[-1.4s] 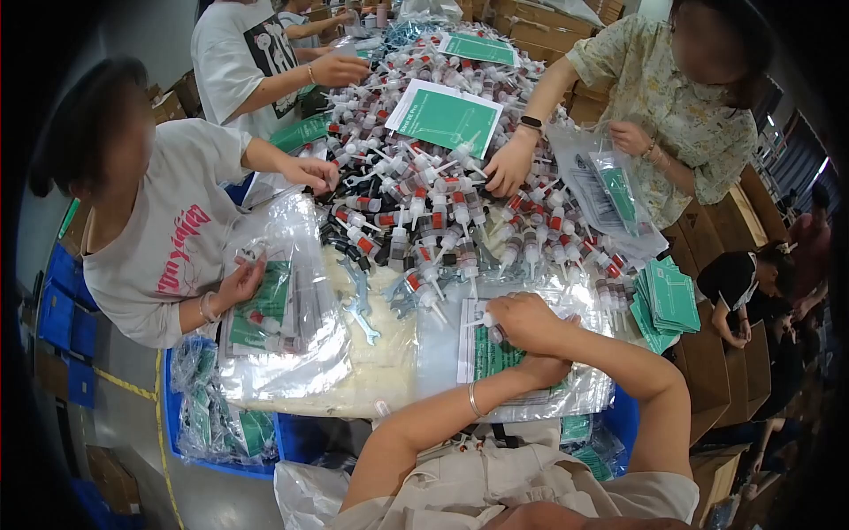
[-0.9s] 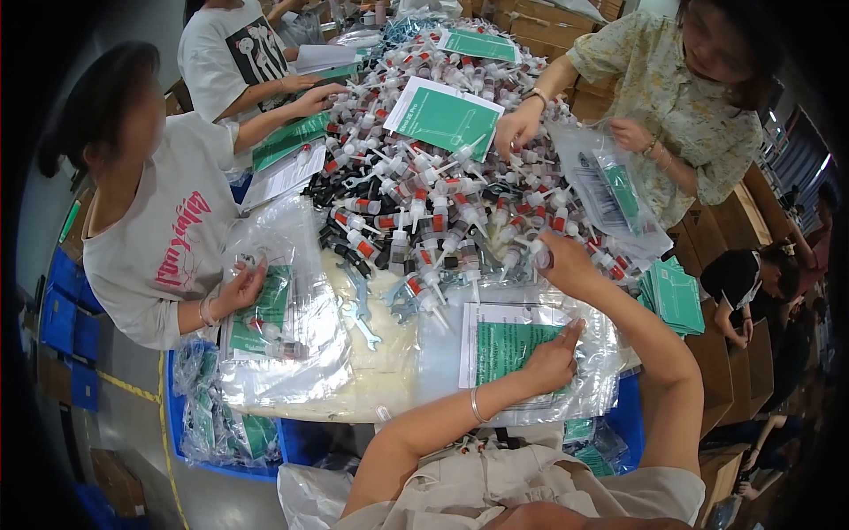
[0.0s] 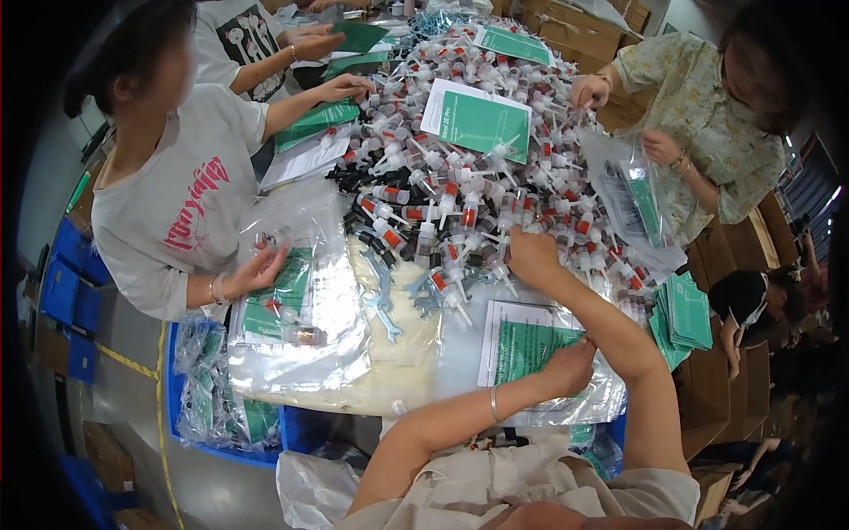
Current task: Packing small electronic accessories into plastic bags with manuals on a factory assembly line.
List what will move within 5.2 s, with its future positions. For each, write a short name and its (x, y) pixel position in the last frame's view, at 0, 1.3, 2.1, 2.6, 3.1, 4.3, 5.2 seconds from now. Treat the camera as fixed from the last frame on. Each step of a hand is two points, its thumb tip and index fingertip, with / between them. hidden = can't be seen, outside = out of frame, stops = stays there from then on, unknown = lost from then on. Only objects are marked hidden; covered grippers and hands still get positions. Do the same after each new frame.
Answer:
clear plastic bag containing a green manual: (537, 352) (557, 358) (532, 347) (521, 345) (522, 350) (525, 341) (535, 336)
left hand: (583, 364)/(594, 334) (614, 339)/(629, 292) (564, 339)/(571, 290) (555, 361)/(575, 317) (558, 360)/(578, 321) (569, 358)/(585, 324) (574, 361)/(586, 335)
right hand: (511, 254)/(520, 241) (611, 355)/(613, 347) (598, 341)/(587, 338) (501, 249)/(495, 239) (505, 252)/(502, 238) (376, 237)/(372, 230) (363, 169)/(370, 169)

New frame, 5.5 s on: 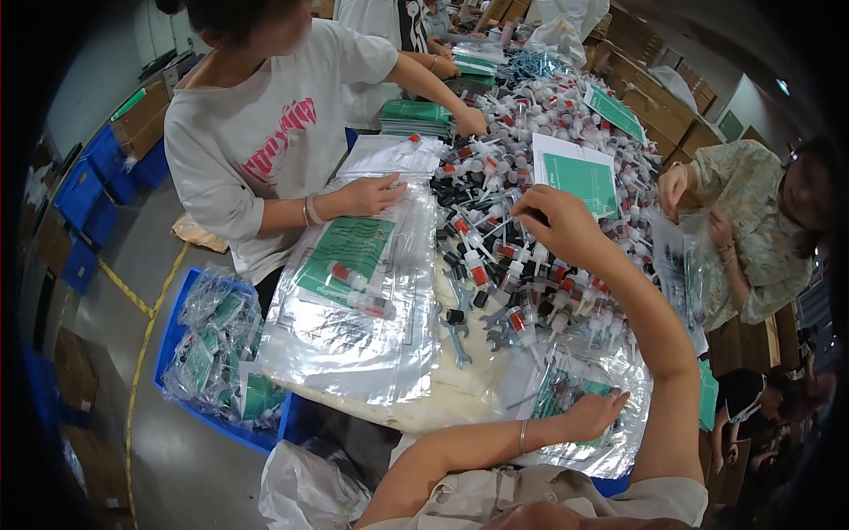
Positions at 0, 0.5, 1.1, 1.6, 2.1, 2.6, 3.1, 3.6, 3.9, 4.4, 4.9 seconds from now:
clear plastic bag containing a green manual: (573, 395) (567, 400) (555, 401) (555, 400) (559, 395) (577, 402) (666, 395) (691, 518) (645, 524) (566, 528) hidden
black-handled metal tool: (517, 219) (607, 261) hidden hidden (658, 359) hidden hidden hidden hidden hidden hidden
small black plastic piece: hidden hidden hidden hidden (635, 360) (623, 390) hidden hidden hidden hidden hidden
left hand: (604, 415)/(624, 390) (597, 419)/(622, 392) (592, 422)/(619, 394) (594, 420)/(620, 396) (601, 399)/(617, 366) (629, 392)/(658, 353) (725, 383)/(744, 351) (732, 476)/(744, 454) (660, 458)/(668, 448) (584, 442)/(590, 432) (575, 277)/(586, 245)
right hand: (522, 220)/(522, 217) (606, 252)/(601, 251) (577, 290)/(575, 287) (564, 276)/(566, 275) (643, 371)/(646, 369) (621, 409)/(612, 391) (718, 428)/(727, 425) (724, 512)/(726, 506) (666, 518)/(667, 513) outside (617, 294)/(628, 270)

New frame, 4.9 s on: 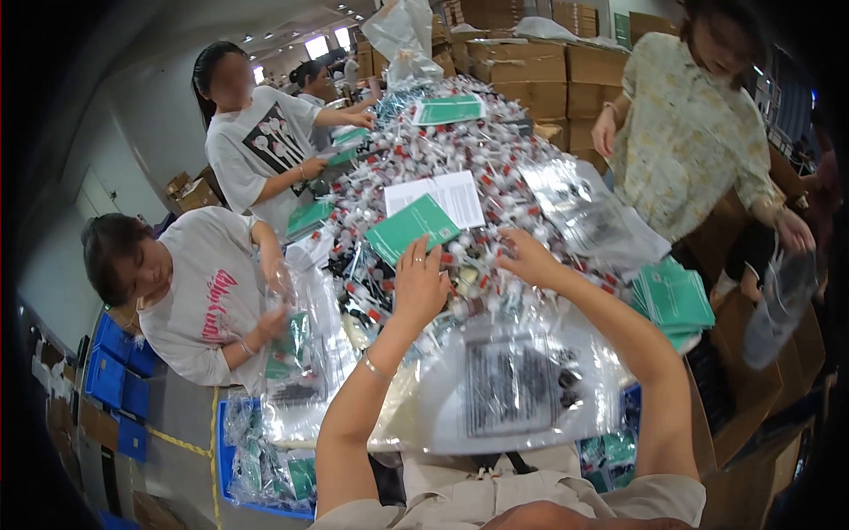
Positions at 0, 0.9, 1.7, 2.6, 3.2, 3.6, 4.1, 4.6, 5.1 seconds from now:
green manual with white sheets: (418, 223) (407, 208) (405, 236) (414, 274) (400, 310) (397, 317) (395, 316) (399, 311) (465, 304)
left hand: (444, 275)/(434, 247) (381, 195)/(379, 190) (391, 212)/(400, 208) (422, 250)/(423, 246) (404, 291)/(407, 283) (401, 298)/(402, 291) (398, 294)/(401, 289) (387, 284)/(392, 280) (434, 272)/(434, 262)
right hand: (497, 264)/(500, 237) (450, 155)/(451, 149) (440, 205)/(448, 196) (447, 225)/(455, 223) (408, 224)/(423, 212) (366, 246)/(377, 234) (453, 242)/(461, 241) (423, 254)/(426, 254) (494, 283)/(496, 282)

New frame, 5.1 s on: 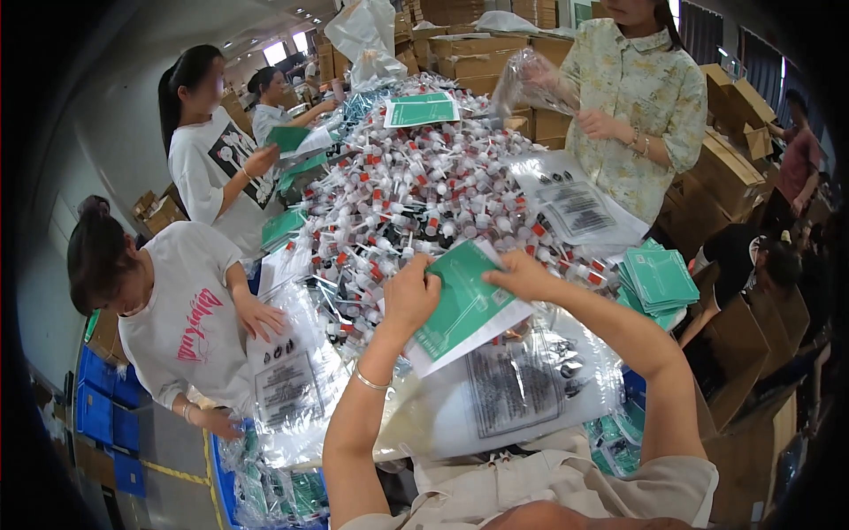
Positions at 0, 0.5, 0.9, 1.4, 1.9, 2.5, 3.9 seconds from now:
green manual with white sheets: (462, 302) (533, 226) (529, 221) (527, 223) (567, 275) stops
left hand: (425, 272)/(424, 262) (583, 391)/(571, 366) (565, 388)/(561, 382) (540, 382)/(541, 383) (551, 395)/(551, 392) (574, 399)/(562, 379) (525, 371)/(538, 347)
right hand: (486, 278)/(487, 276) (567, 239)/(560, 237) (557, 225)/(550, 222) (563, 237)/(557, 233) (612, 302)/(620, 284) (570, 385)/(572, 392) (601, 375)/(606, 379)

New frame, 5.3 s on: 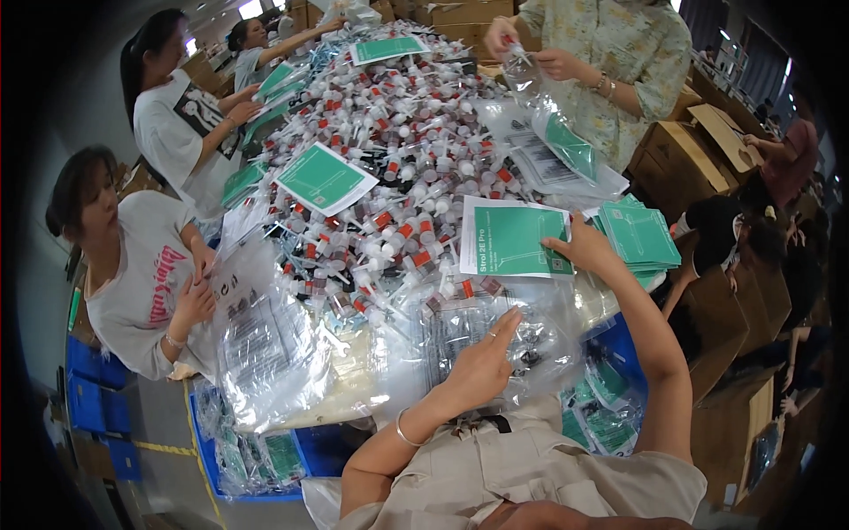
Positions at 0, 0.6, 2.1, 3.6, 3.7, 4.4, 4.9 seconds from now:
green manual with white sheets: (517, 238) (602, 259) (589, 350) (467, 354) stops
left hand: (499, 361)/(517, 312) (505, 359)/(510, 310) (539, 366)/(557, 317) (495, 364)/(496, 323) (495, 364)/(495, 323) (491, 360)/(489, 319) (489, 357)/(488, 316)
right hand: (545, 244)/(579, 212) (648, 249)/(643, 248) (625, 356)/(622, 374) (497, 285)/(486, 281) (509, 276)/(500, 271) (480, 282)/(464, 275) (500, 259)/(484, 248)

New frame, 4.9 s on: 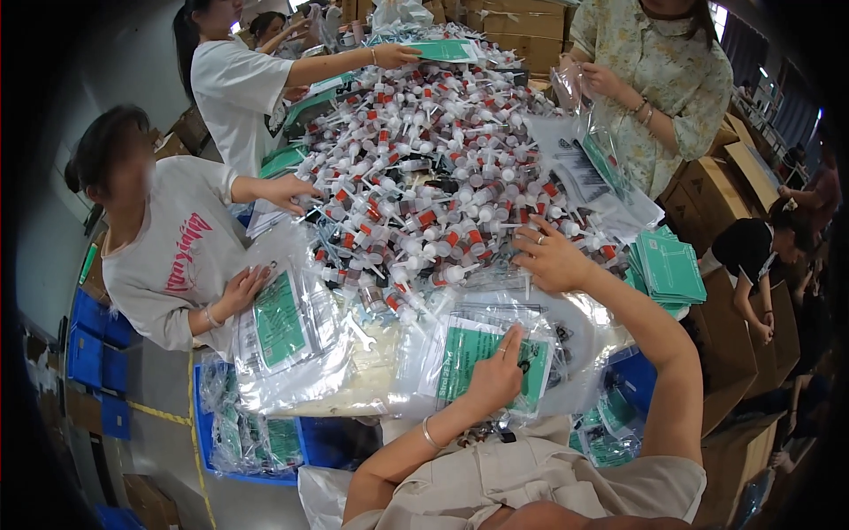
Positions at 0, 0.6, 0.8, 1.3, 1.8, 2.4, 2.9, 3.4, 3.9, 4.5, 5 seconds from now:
metal hex key: hidden hidden hidden hidden hidden (491, 219) (568, 327) (516, 349) (500, 349) (500, 349) hidden
left hand: (511, 370)/(516, 329) (513, 368)/(515, 329) (515, 367)/(517, 328) (513, 368)/(518, 328) (514, 368)/(520, 328) (513, 363)/(521, 325) (524, 364)/(524, 316) (565, 385)/(577, 328) (547, 376)/(553, 329) (540, 370)/(545, 329) (539, 371)/(542, 327)
right hand: (534, 275)/(521, 262) (503, 257)/(500, 253) (511, 257)/(505, 251) (497, 266)/(496, 263) (497, 265)/(495, 261) (503, 221)/(503, 210) (588, 320)/(584, 310) (521, 352)/(508, 344) (590, 332)/(576, 332) (537, 262)/(534, 248) (532, 228)/(526, 206)

